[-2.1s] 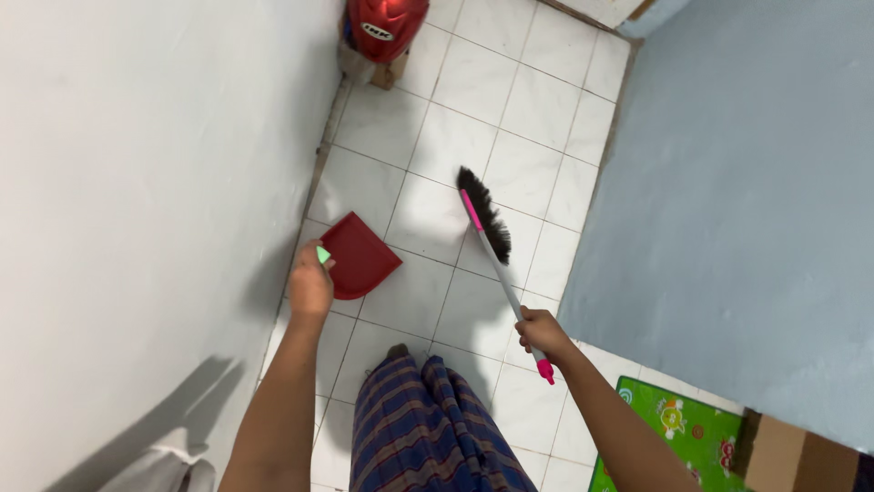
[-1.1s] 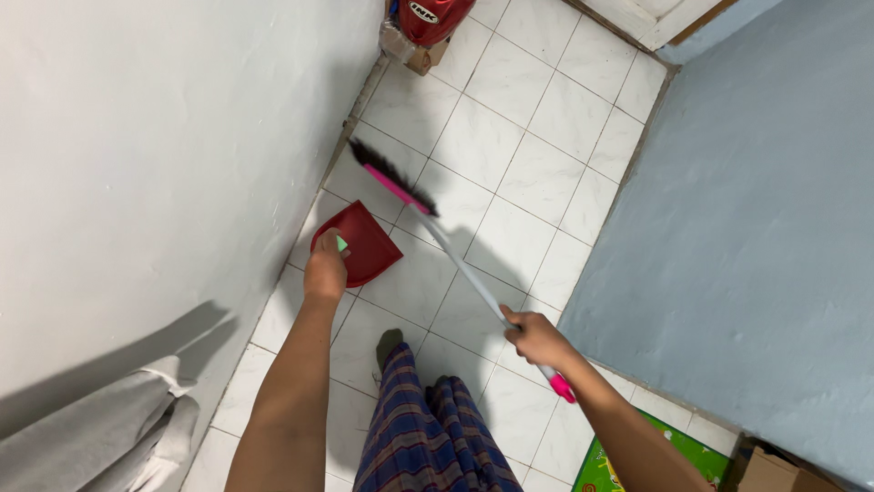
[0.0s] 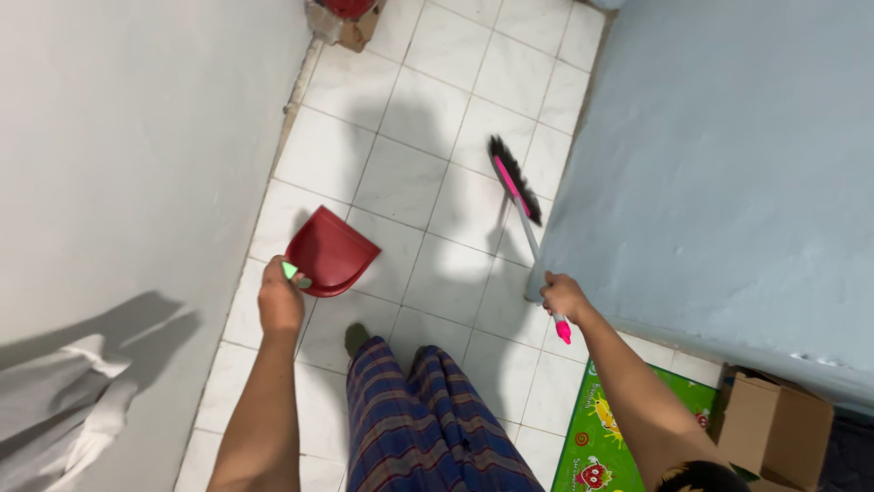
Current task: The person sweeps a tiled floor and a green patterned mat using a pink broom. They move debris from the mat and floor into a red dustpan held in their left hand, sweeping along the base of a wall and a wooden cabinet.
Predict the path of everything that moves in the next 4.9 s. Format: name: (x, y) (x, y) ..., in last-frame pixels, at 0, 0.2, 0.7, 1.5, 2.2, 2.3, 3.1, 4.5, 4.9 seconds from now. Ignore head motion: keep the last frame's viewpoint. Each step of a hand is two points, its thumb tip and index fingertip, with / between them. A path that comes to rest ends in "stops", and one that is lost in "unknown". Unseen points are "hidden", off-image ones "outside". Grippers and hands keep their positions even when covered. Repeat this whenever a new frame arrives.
pink broom with gray handle: (530, 236) (492, 258) (393, 284) (352, 293) (345, 293) (353, 283) (316, 315) (403, 384) (370, 450)
red dustpan with green handle: (332, 251) (327, 257) (291, 265) (252, 296) (239, 294) (235, 293) (203, 352) (256, 402) (264, 421)
left hand: (294, 275)/(284, 258) (292, 282)/(282, 266) (263, 293)/(246, 276) (227, 307)/(206, 296) (214, 318)/(194, 307) (208, 325)/(190, 312) (180, 385)/(157, 373) (221, 433)/(216, 410) (230, 450)/(221, 427)
right hand: (542, 290)/(539, 285) (514, 317)/(510, 312) (454, 342)/(444, 318) (412, 323)/(403, 303) (417, 327)/(408, 305) (422, 323)/(413, 300) (374, 339)/(355, 320) (439, 445)/(434, 414) outside/(428, 480)

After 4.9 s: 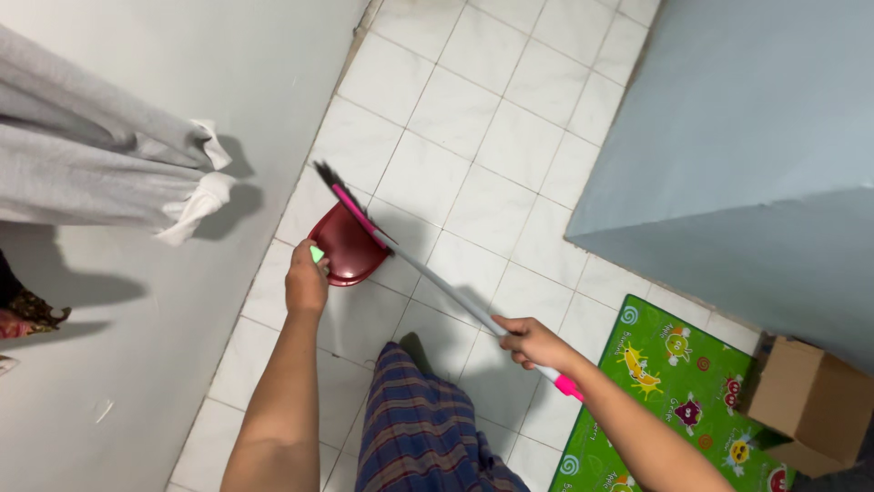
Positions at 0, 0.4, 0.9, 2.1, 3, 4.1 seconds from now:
pink broom with gray handle: (441, 283) (548, 314) (667, 435) (679, 470) outside outside
red dustpan with green handle: (348, 246) (426, 251) (593, 317) (708, 398) outside outside
left hand: (319, 264)/(313, 244) (376, 264)/(374, 245) (533, 294)/(536, 275) (689, 348)/(702, 337) (834, 467)/(854, 458) outside
right hand: (504, 344)/(491, 318) (604, 391)/(593, 357) outside/(677, 475) outside outside outside

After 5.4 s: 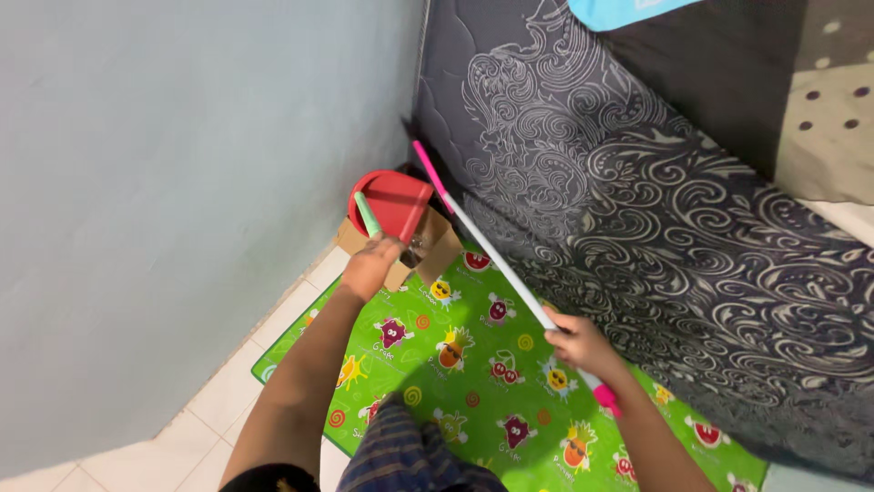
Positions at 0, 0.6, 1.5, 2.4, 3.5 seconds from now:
pink broom with gray handle: (503, 265) (433, 284) (149, 473) (21, 481) outside
red dustpan with green handle: (389, 206) (252, 314) outside outside outside
left hand: (385, 260)/(401, 246) (186, 347)/(175, 329) outside outside outside
right hand: (548, 338)/(541, 311) (489, 311)/(476, 293) (191, 440)/(186, 433) (3, 443)/(7, 438) outside

